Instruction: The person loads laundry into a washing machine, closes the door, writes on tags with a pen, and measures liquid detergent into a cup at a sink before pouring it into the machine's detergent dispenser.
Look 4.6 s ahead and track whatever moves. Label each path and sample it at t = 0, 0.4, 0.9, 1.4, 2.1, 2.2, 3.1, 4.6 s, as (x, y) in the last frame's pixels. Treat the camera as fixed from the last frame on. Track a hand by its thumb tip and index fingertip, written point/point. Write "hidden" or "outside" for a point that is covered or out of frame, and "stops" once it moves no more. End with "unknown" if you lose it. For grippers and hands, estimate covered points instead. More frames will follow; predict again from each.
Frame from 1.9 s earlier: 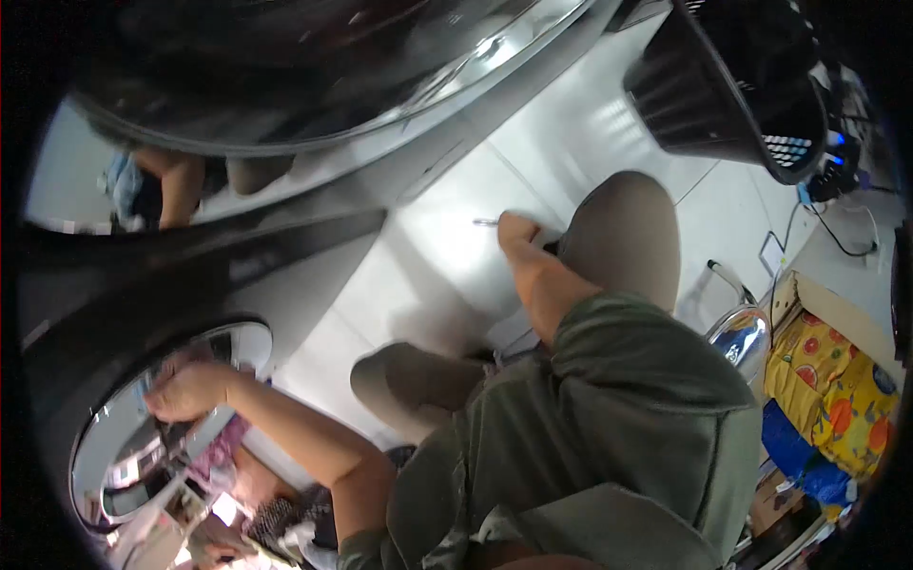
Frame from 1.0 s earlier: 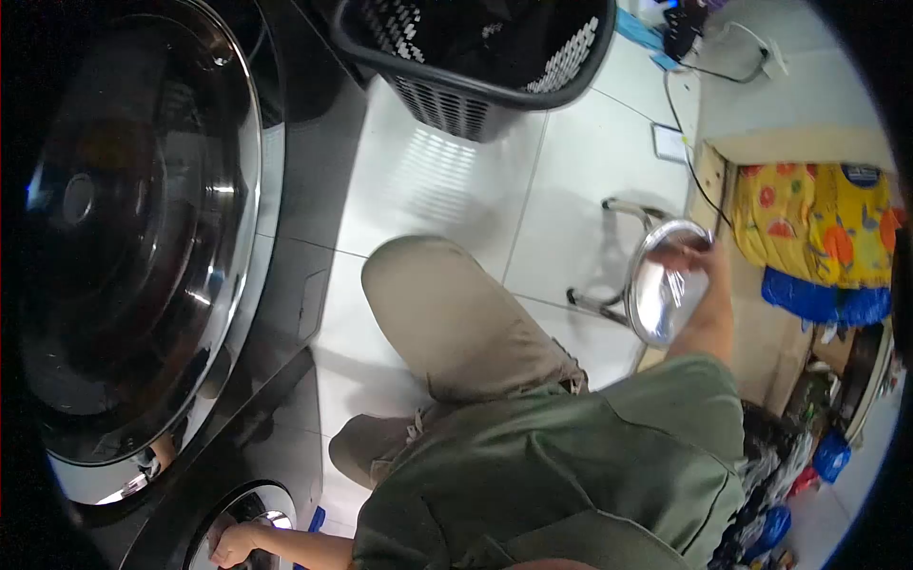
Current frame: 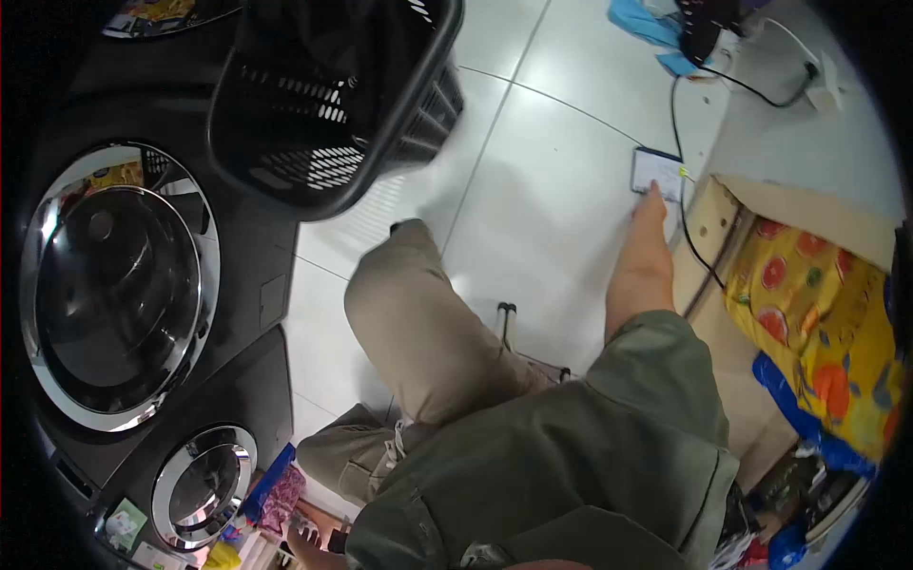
purple pen: (576, 313) (532, 311) (427, 308) (269, 426) (306, 447) (311, 450) (305, 444) (306, 439)
small spiral notebook with green clip: (658, 174) (661, 174) (380, 351) (289, 424) stops
left hand: (283, 525)/(290, 520) (269, 508)/(276, 510) (279, 467)/(280, 431) (286, 427)/(286, 411) stops
right hand: (651, 181)/(644, 195) (647, 169)/(649, 180) (405, 351)/(395, 320) (249, 418)/(255, 411) (297, 430)/(295, 434) (299, 429)/(296, 434) (293, 424)/(294, 429) (290, 416)/(290, 421)

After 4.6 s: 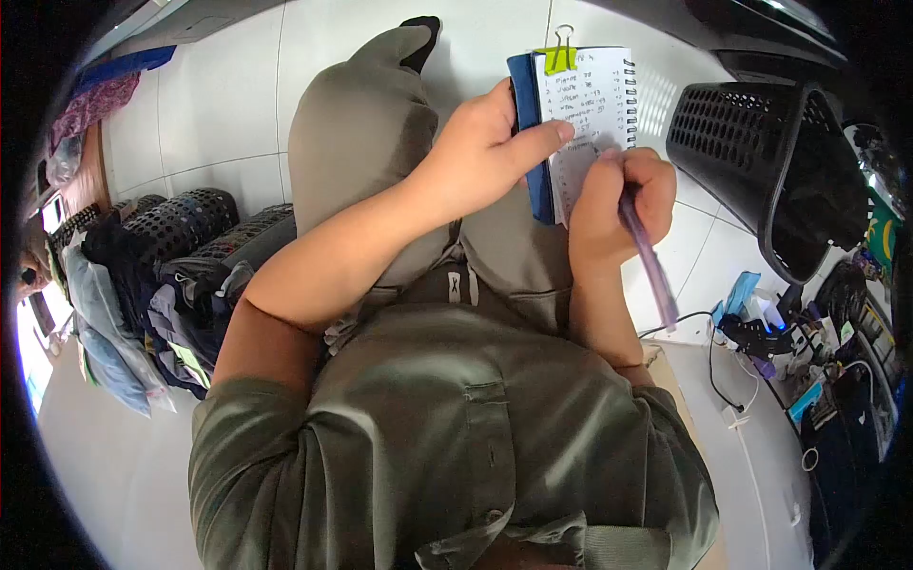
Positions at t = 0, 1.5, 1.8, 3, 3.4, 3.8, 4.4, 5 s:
purple pen: (643, 251) (671, 250) (671, 250) (686, 252) (720, 264) (659, 345) (650, 265) hidden
small spiral notebook with green clip: (573, 128) (566, 140) (565, 138) hidden (635, 182) (677, 312) (644, 345) hidden
right hand: (615, 158)/(626, 175) (634, 160)/(643, 179) (639, 160)/(644, 177) (648, 159)/(654, 177) (736, 202)/(725, 187) (667, 312)/(665, 301) (652, 255)/(637, 245) unknown

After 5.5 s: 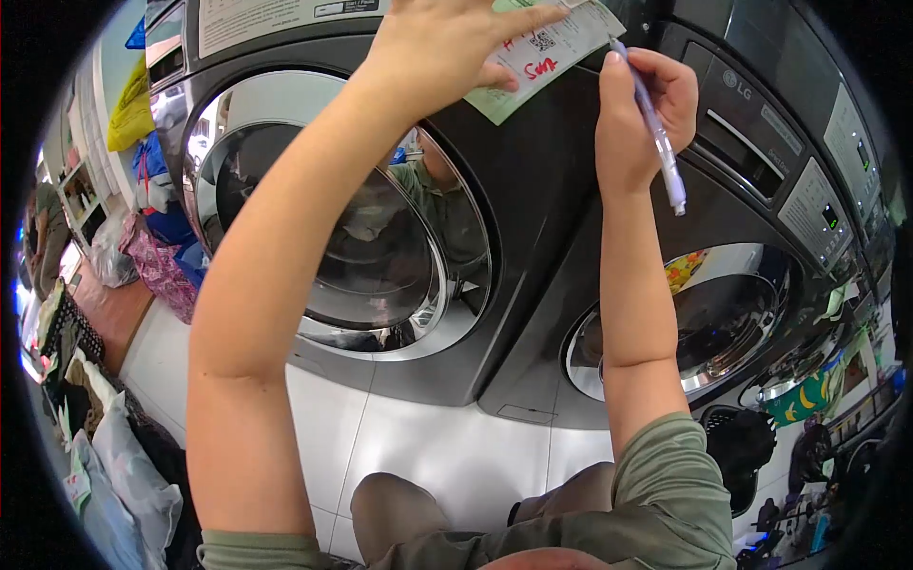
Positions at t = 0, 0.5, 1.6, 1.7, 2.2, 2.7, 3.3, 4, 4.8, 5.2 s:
purple pen: (651, 125) (612, 102) (666, 112) (652, 135) (676, 196) (739, 314) (712, 402) (721, 431) outside hidden
white receipt tag with red writing: (549, 46) (549, 46) (549, 46) (549, 46) (619, 57) (628, 89) stops
left hand: (507, 82)/(556, 11) (495, 48)/(559, 9) (496, 48)/outside (491, 65)/outside (611, 91)/(606, 57) (594, 74)/(618, 61) outside (363, 35)/(325, 8) (772, 376)/(792, 340) (731, 421)/(744, 394)
right hand: (617, 55)/(632, 61) (581, 36)/(590, 50) (627, 50)/(633, 60) (637, 63)/(641, 64) (668, 127)/(654, 107) (713, 262)/(685, 255) (691, 405)/(681, 417) (705, 433)/(694, 438) (790, 564)/outside unknown

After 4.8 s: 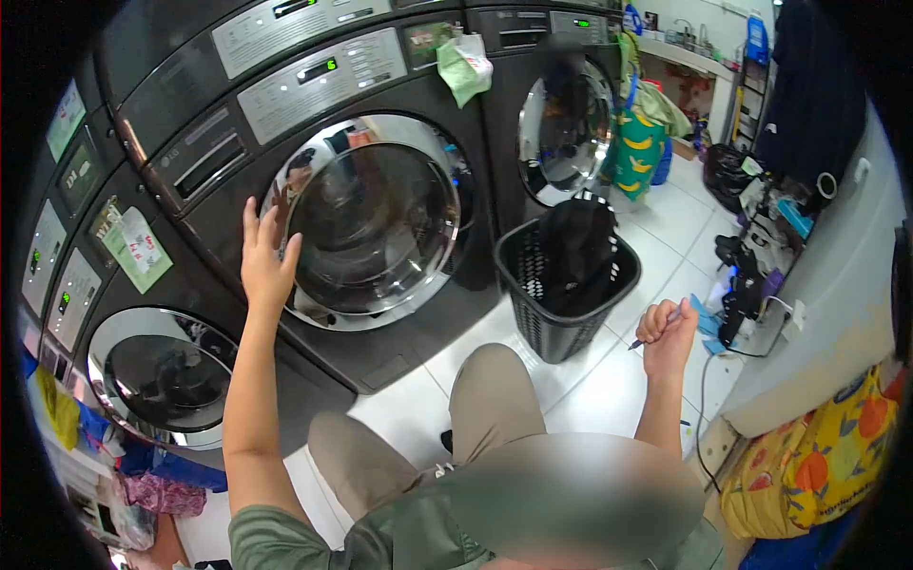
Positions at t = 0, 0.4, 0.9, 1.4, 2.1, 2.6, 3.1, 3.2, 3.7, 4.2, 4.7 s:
round metal stool: hidden hidden hidden hidden hidden hidden (599, 498) (599, 498) (591, 500) (687, 403) (718, 341)
black plastic laundry basket: (566, 278) (566, 278) (566, 278) (566, 278) (566, 278) (566, 278) (566, 278) (566, 278) (570, 275) (575, 267) (587, 243)
left hand: (293, 236)/(274, 209) (395, 262)/(385, 236) (324, 244)/(310, 226) (55, 286)/(42, 282) (156, 231)/(141, 223) unknown

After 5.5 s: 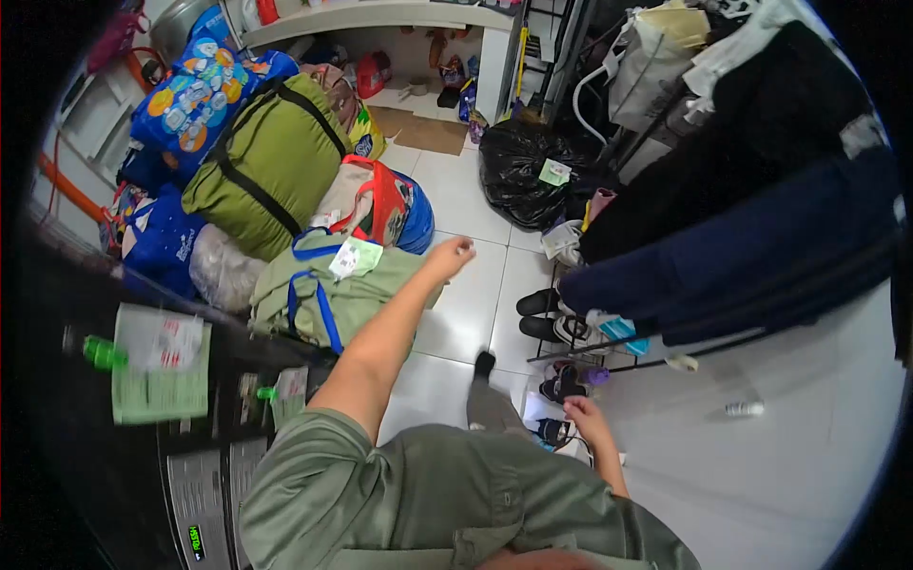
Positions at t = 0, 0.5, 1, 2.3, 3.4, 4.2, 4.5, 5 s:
Surf fabric conditioner pouch: hidden hidden hidden outside outside outside stops
small white screw cap: hidden hidden hidden hidden outside (508, 3) stops
left hand: (470, 258)/(466, 250) (403, 222)/(401, 224) (411, 87)/(408, 89) outside outside outside/(511, 4) (509, 2)/(515, 5) (510, 3)/(520, 7)
right hand: (564, 406)/(564, 401) (531, 150)/(532, 150) (489, 89)/(495, 89) (475, 3)/(482, 2) outside stops

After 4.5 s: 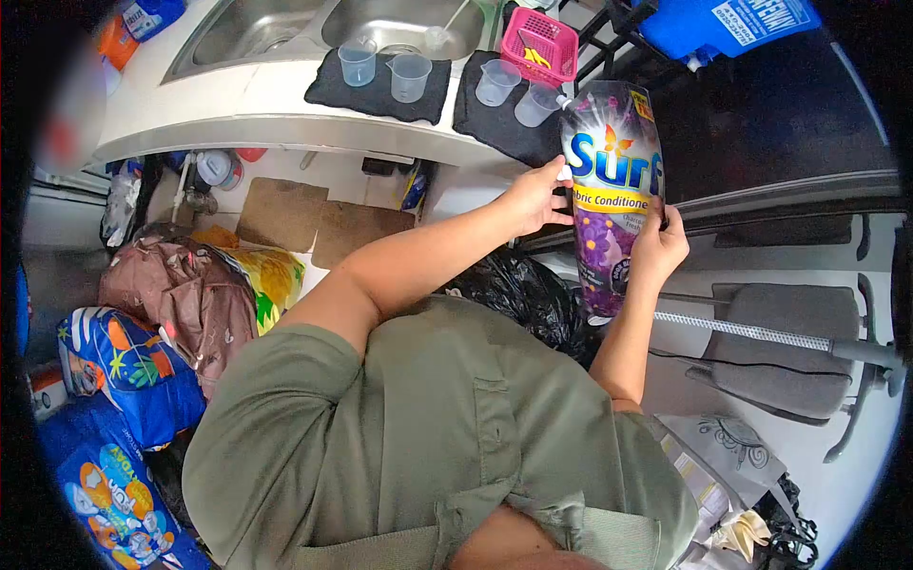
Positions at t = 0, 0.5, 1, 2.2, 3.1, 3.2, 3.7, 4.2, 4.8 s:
small white screw cap: (564, 171) (567, 171) (570, 171) (566, 171) (541, 122) (540, 86) (561, 164) (574, 175) (577, 174)
left hand: (561, 157)/(576, 174) (563, 157)/(584, 168) (568, 157)/(585, 169) (561, 157)/(582, 167) (546, 117)/(542, 133) (545, 81)/(541, 97) (562, 150)/(560, 157) (575, 165)/(584, 177) (576, 163)/(587, 174)
right hand: (655, 198)/(654, 207) (654, 188)/(657, 199) (656, 180)/(661, 191) (653, 185)/(657, 195) (646, 202)/(636, 205) (646, 202)/(634, 206) (644, 201)/(640, 205) (647, 190)/(646, 201) (648, 188)/(648, 203)

